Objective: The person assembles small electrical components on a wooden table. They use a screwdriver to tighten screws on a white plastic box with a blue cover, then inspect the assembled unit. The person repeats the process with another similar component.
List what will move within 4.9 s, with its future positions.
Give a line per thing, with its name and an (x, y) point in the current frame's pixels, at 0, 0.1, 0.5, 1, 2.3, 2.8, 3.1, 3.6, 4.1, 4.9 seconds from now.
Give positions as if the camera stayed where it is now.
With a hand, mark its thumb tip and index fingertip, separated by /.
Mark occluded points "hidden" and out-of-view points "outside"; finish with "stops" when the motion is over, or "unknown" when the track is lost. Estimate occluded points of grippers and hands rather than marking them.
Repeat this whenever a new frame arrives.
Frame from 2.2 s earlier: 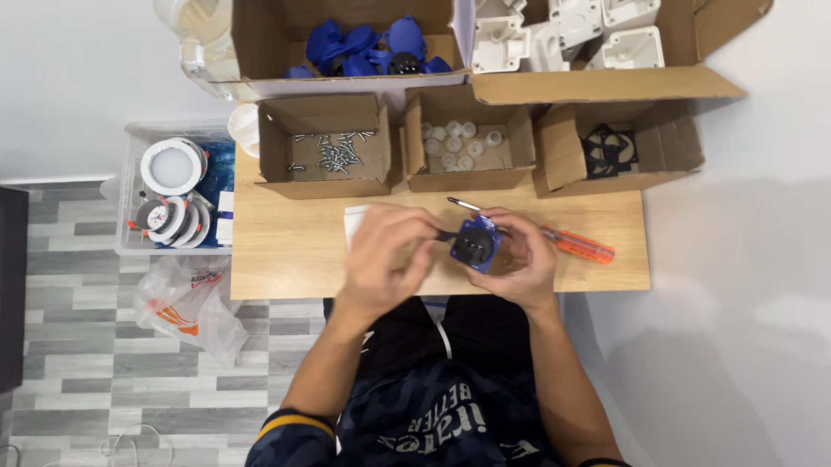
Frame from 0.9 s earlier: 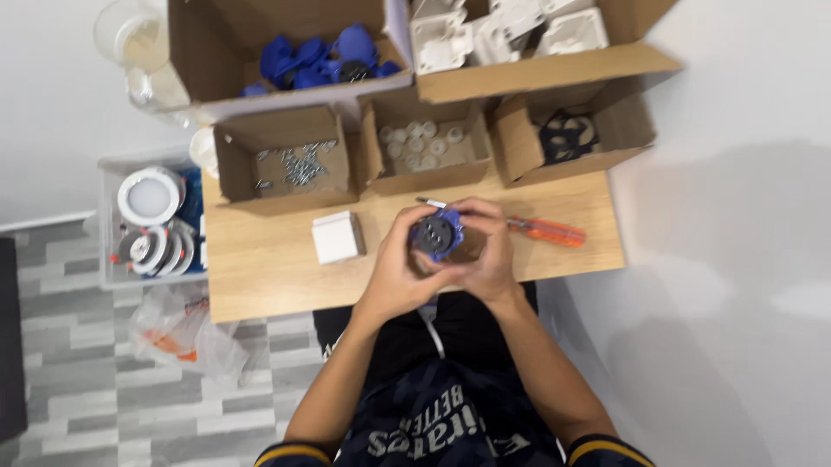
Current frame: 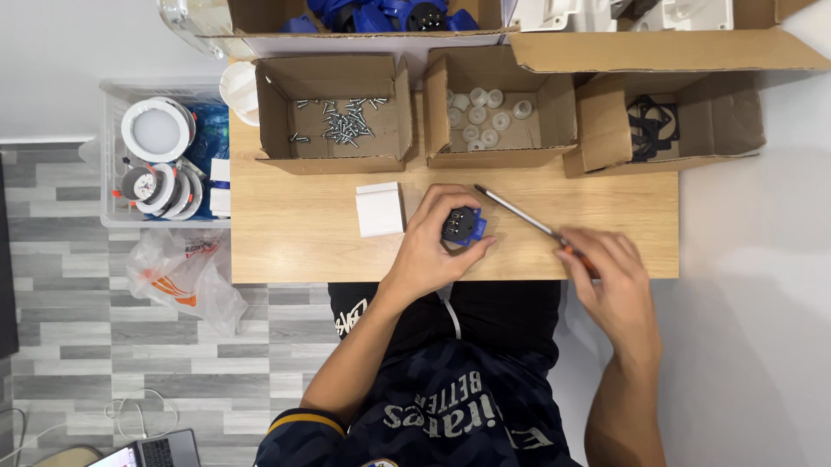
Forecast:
orange-handled screwdriver: (551, 233) (555, 251) (546, 276) (540, 279) (521, 291) (525, 290) (529, 291) (515, 294) (516, 287) (555, 226)
left hand: (491, 240)/(478, 204) (486, 238)/(478, 205) (471, 240)/(478, 209) (471, 242)/(479, 219) (470, 249)/(476, 229) (469, 252)/(477, 232) (471, 251)/(476, 226) (476, 245)/(479, 229) (471, 247)/(481, 225) (493, 248)/(478, 205)
right hand: (555, 253)/(558, 233) (557, 269)/(558, 251) (553, 296)/(551, 278) (547, 299)/(540, 277) (536, 320)/(522, 286) (539, 316)/(525, 285) (543, 316)/(530, 290) (532, 321)/(518, 292) (538, 316)/(521, 285) (568, 240)/(549, 227)

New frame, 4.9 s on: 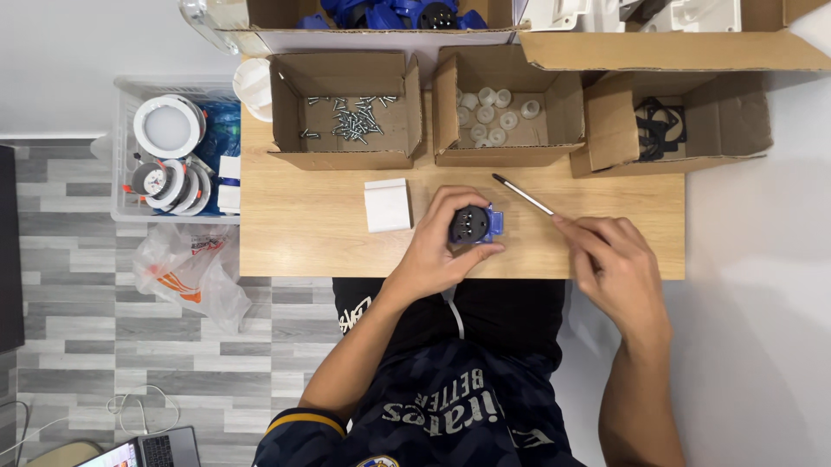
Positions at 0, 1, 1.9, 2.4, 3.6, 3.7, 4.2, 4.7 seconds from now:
orange-handled screwdriver: (561, 221) (581, 243) stops
left hand: (499, 244)/(485, 201) (441, 186)/(485, 178) (452, 195)/(496, 209) (456, 196)/(496, 213) (437, 193)/(497, 210) (436, 193)/(496, 209) (437, 195)/(482, 197) (444, 215)/(480, 199)
right hand: (573, 239)/(555, 226) (455, 245)/(458, 209) (479, 158)/(483, 167) (485, 155)/(488, 165) (471, 191)/(473, 189) (471, 196)/(472, 192) (446, 246)/(458, 200) (458, 256)/(465, 206)

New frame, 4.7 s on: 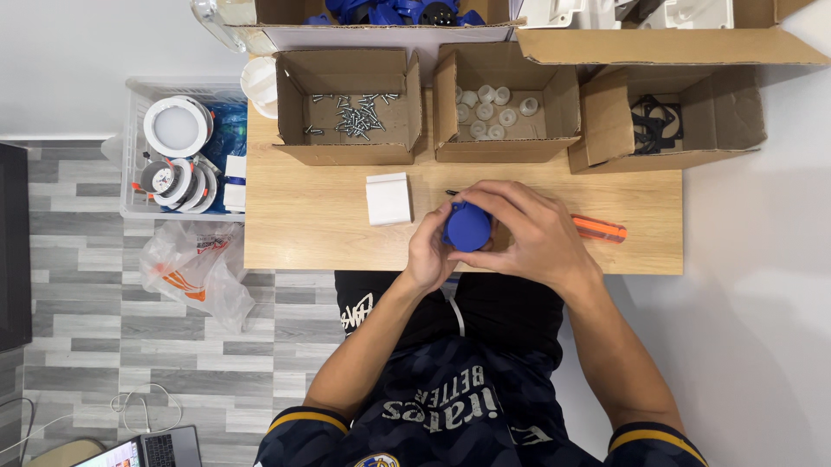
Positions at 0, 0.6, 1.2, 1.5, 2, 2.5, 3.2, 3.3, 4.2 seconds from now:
blue socket with flip cover and black back: (467, 226) (466, 230) (482, 226) (482, 227) (477, 215) (388, 6) hidden hidden hidden
white plastic box: (388, 198) (388, 198) (388, 198) (388, 198) (388, 198) (388, 198) (388, 198) (388, 198) (457, 259)
left hand: (443, 210)/(478, 195) (468, 250)/(466, 196) (494, 251)/(474, 194) (486, 259)/(476, 202) (477, 236)/(470, 187) (396, 48)/outside (399, 197)/(382, 156) (409, 223)/(388, 169) (457, 286)/(452, 225)
right hand: (455, 247)/(461, 197) (479, 259)/(486, 208) (505, 241)/(513, 220) (505, 238)/(509, 242) (475, 242)/(493, 198) (476, 227)/(484, 203) (465, 229)/(467, 209) (462, 230)/(462, 213) (478, 274)/(474, 211)

